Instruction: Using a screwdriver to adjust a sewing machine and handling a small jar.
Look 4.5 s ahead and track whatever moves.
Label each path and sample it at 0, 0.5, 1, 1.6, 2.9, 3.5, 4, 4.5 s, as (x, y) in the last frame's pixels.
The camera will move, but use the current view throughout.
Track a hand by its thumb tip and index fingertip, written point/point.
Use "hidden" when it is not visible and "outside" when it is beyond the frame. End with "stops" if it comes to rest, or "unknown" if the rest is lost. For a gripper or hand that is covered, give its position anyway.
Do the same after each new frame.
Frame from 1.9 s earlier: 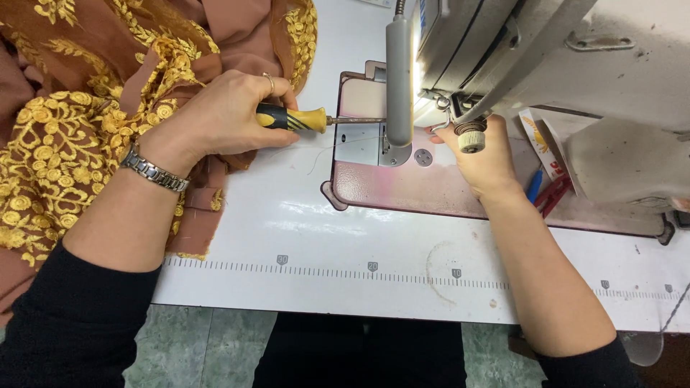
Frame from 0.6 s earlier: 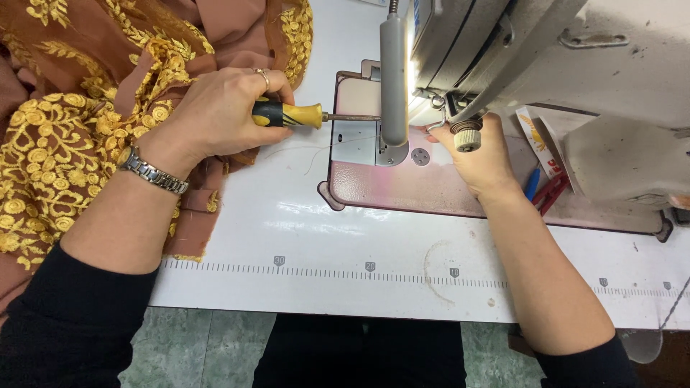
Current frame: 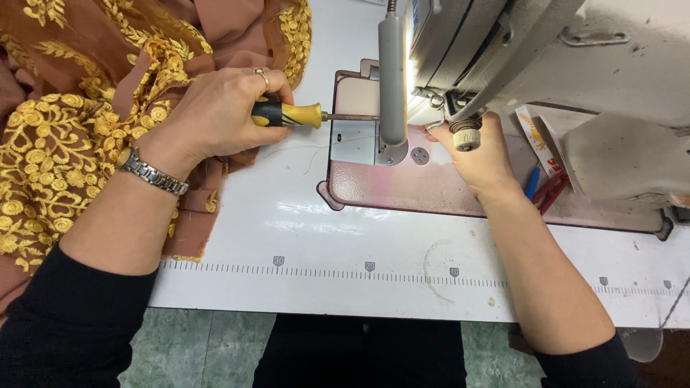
small metal presser foot: hidden hidden hidden hidden hidden hidden (368, 135) (352, 139)
left hand: (283, 132)/(285, 107) (282, 134)/(284, 105) (293, 127)/(292, 114) (289, 143)/(282, 112) (291, 130)/(285, 111) (292, 130)/(285, 106) (292, 136)/(287, 101) (297, 131)/(287, 105)
right hand: (430, 129)/(437, 127) (429, 129)/(438, 125) (424, 129)/(434, 112) (420, 130)/(428, 113) (415, 125)/(420, 120) (414, 121)/(415, 117) (413, 119)/(409, 122) (393, 123)/(404, 131)

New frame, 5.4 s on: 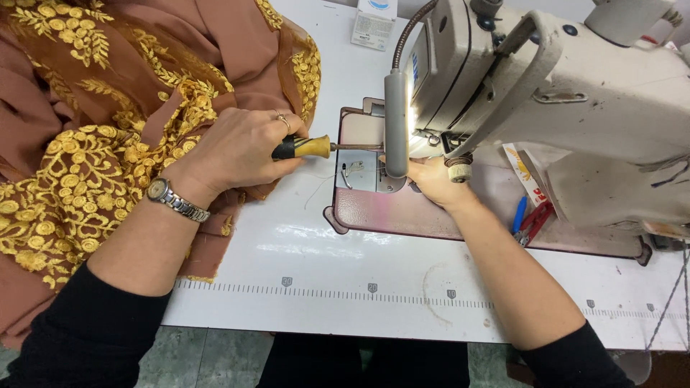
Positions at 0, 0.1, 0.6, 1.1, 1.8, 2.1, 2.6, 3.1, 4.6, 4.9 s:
yellow and black screwdriver: (318, 147) (318, 147) (320, 145) (320, 142) (320, 139) (321, 142) (320, 141) (321, 139) stops
left hand: (303, 163)/(288, 141) (303, 162)/(286, 143) (302, 160)/(290, 143) (307, 154)/(299, 134) (301, 153)/(294, 135) (307, 156)/(296, 134) (299, 158)/(293, 135) (298, 154)/(290, 128) (292, 146)/(286, 111) (290, 146)/(281, 117)
right hand: (379, 153)/(391, 162) (378, 151)/(392, 163) (390, 151)/(386, 143) (388, 155)/(384, 140) (391, 155)/(386, 141) (393, 151)/(388, 137) (393, 152)/(386, 138) (391, 156)/(386, 143) (394, 157)/(392, 150) (392, 155)/(384, 150)

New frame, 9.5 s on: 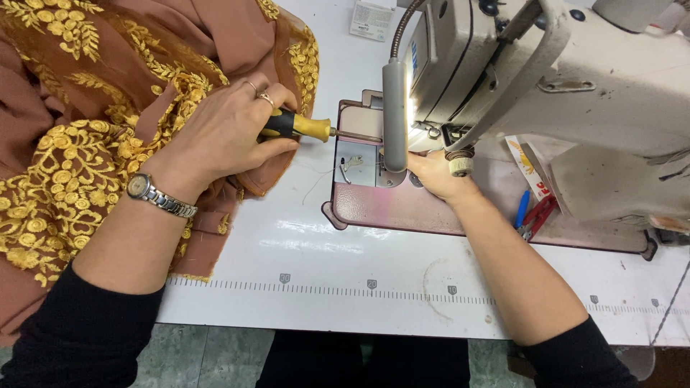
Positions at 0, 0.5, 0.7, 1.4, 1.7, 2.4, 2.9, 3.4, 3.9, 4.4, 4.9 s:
yellow and black screwdriver: (317, 129) (315, 132) (316, 133) (314, 130) (317, 132) (344, 183) outside outside outside hidden hidden
small metal presser foot: (351, 164) (351, 164) (351, 164) (351, 164) (351, 164) (351, 164) (351, 164) (351, 164) (351, 164) (366, 190) (383, 217)
left hand: (292, 149)/(288, 108) (287, 153)/(281, 117) (294, 144)/(291, 119) (299, 143)/(296, 113) (299, 143)/(297, 113) (416, 250)/(420, 212) (607, 374)/(617, 361) (515, 319)/(518, 314) (536, 331)/(536, 325) (385, 200)/(382, 187) (374, 220)/(369, 213)
right hand: (391, 149)/(386, 138) (390, 152)/(386, 141) (392, 148)/(387, 137) (386, 147)/(380, 136) (386, 148)/(386, 136) (416, 345)/(481, 321) outside outside outside (468, 258)/(465, 262) (414, 201)/(397, 197)

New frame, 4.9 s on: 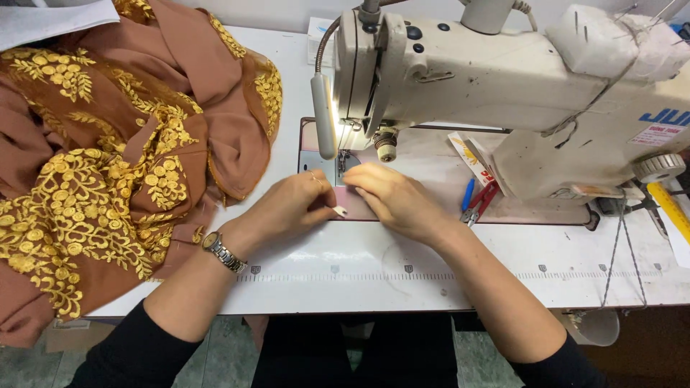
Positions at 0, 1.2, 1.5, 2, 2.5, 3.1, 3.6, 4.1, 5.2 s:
small metal presser foot: (339, 211) (346, 227) (347, 227) (347, 226) (346, 227) (330, 197) (298, 161) (305, 166) (296, 162)
small clear jar: hidden hidden hidden hidden hidden hidden (365, 42) (358, 51) (404, 151)
cream and green jar lid: hidden hidden hidden hidden hidden hidden (365, 28) (363, 29) (413, 128)
left hand: (330, 214)/(326, 208) (346, 232)/(348, 226) (347, 232)/(348, 226) (346, 231)/(346, 226) (343, 230)/(344, 225) (324, 202)/(323, 199) (285, 180)/(291, 165) (293, 176)/(299, 173) (293, 169)/(295, 165)
right hand: (358, 191)/(344, 190) (348, 187)/(336, 187) (359, 182)/(352, 171) (351, 178)/(344, 179) (349, 182)/(340, 178) (391, 103)/(390, 98) (340, 65)/(335, 49) (392, 49)/(408, 20) (389, 125)/(413, 83)

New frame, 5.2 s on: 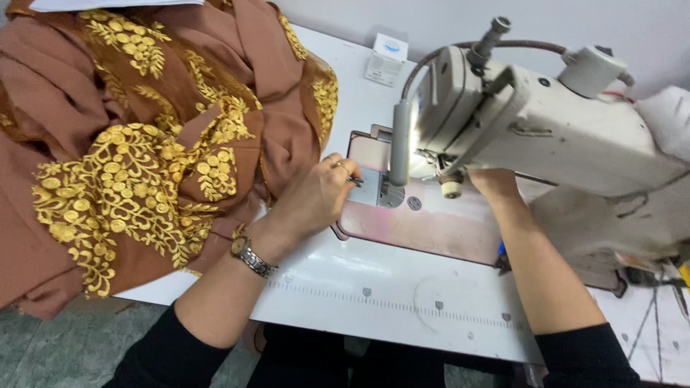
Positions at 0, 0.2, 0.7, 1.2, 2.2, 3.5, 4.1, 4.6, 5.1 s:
small metal presser foot: (356, 180) (362, 191) (481, 301) hidden hidden hidden hidden hidden hidden
small clear jar: (462, 189) (467, 210) (475, 288) (482, 286) (457, 296) (480, 331) (466, 304) (458, 315) (451, 284)
cream and green jar lid: (477, 169) (484, 189) (491, 274) (502, 272) (508, 282) (598, 297) (535, 292) (518, 306) (495, 282)
left hand: (351, 186)/(353, 183) (358, 195)/(365, 189) (478, 318)/(470, 284) (500, 300)/(475, 268) (490, 337)/(477, 285) (493, 361)/(491, 298) (488, 339)/(477, 269) (481, 326)/(482, 284) (484, 316)/(460, 256)
right hand: (447, 159)/(479, 122) (457, 210)/(498, 167) (502, 322)/(506, 279) (555, 267)/(537, 253) (478, 295)/(480, 261) (640, 323)/(522, 265) (515, 306)/(487, 257) (505, 313)/(466, 267) (475, 300)/(457, 254)

